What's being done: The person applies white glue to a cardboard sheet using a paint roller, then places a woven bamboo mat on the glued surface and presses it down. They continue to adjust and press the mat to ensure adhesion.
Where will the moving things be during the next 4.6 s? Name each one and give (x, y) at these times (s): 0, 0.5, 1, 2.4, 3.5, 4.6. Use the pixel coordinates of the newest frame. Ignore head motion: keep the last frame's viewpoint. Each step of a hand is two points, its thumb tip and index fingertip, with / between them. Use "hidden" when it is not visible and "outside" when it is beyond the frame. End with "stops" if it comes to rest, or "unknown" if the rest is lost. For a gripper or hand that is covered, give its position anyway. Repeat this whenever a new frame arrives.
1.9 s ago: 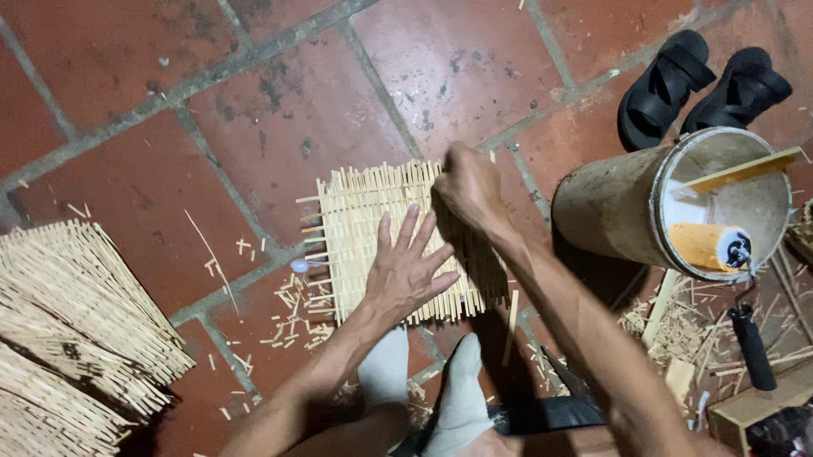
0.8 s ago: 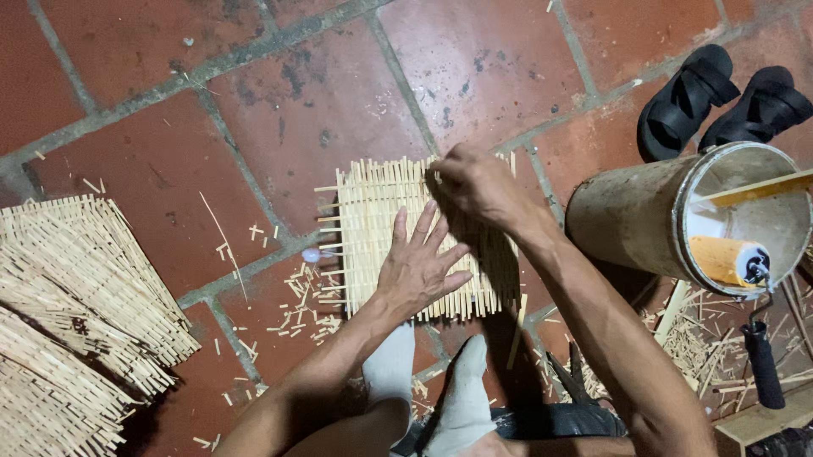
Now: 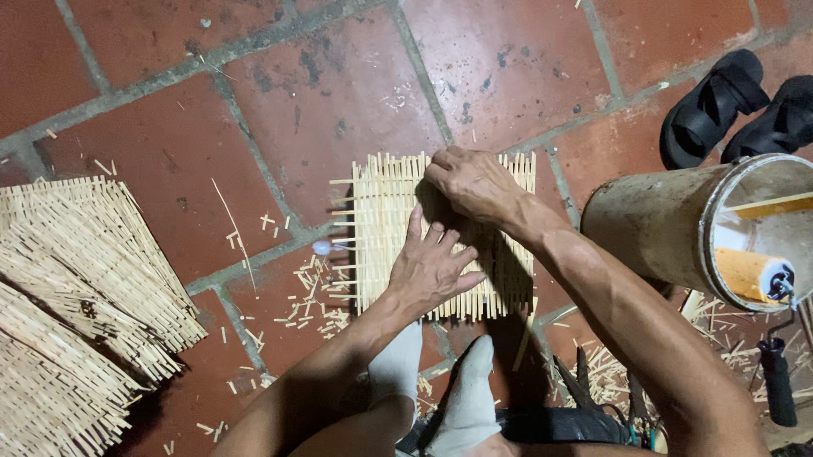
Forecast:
left hand: (482, 277)/(469, 253) (482, 277)/(476, 245) (483, 277)/(480, 245) (481, 279)/(488, 238) (481, 279)/(489, 238) (470, 261)/(485, 237)
right hand: (443, 178)/(440, 174) (440, 184)/(440, 176) (445, 194)/(435, 180) (513, 131)/(513, 127) (485, 174)/(486, 170) (487, 297)/(482, 280)

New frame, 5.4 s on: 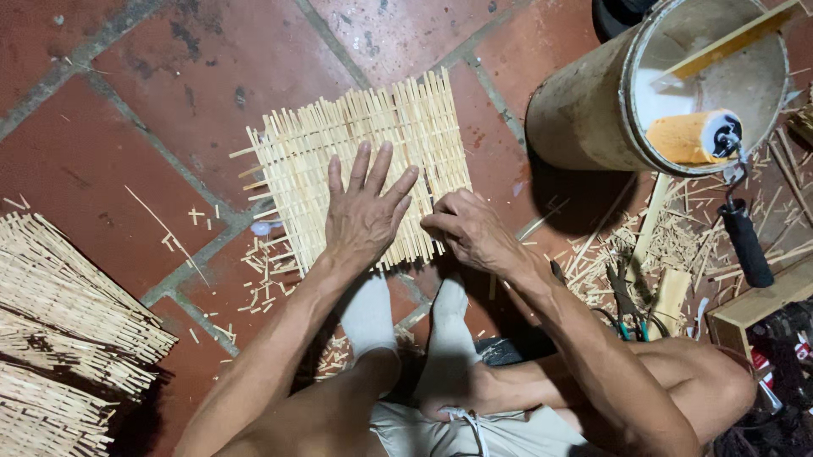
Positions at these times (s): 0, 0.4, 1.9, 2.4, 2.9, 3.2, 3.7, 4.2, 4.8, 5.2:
left hand: (410, 201)/(415, 169) (412, 201)/(424, 176) (413, 202)/(423, 176) (405, 205)/(417, 177) (392, 202)/(398, 161) stops
right hand: (437, 236)/(424, 224) (432, 240)/(427, 229) (431, 225)/(433, 216) (446, 258)/(429, 240) (463, 241)/(458, 230) (371, 267)/(364, 250) (340, 261)/(323, 244) (322, 272)/(333, 255) (339, 251)/(339, 251) (338, 251)/(336, 248)

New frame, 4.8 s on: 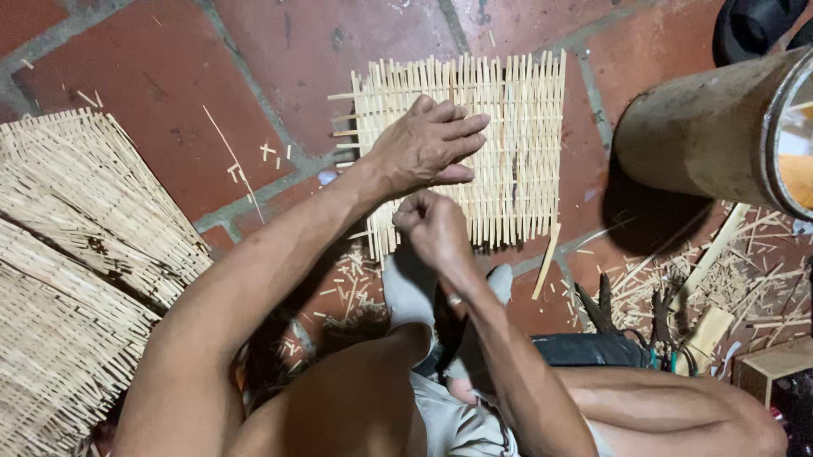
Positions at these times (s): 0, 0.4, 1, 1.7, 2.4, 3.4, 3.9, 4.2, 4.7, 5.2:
left hand: (469, 183)/(482, 143) (468, 184)/(482, 143) (469, 184)/(480, 142) (466, 183)/(479, 142) (469, 184)/(479, 144) (468, 183)/(478, 141) (468, 182)/(476, 142) (468, 184)/(476, 143) (464, 182)/(474, 144) (466, 160)/(479, 143)
right hand: (403, 217)/(403, 218) (405, 217)/(402, 214) (406, 223)/(401, 217) (400, 223)/(394, 219) (394, 225)/(395, 218) (396, 220)/(397, 216) (392, 227)/(393, 217) (392, 243)/(393, 235) (393, 275)/(389, 243) (457, 190)/(490, 151)

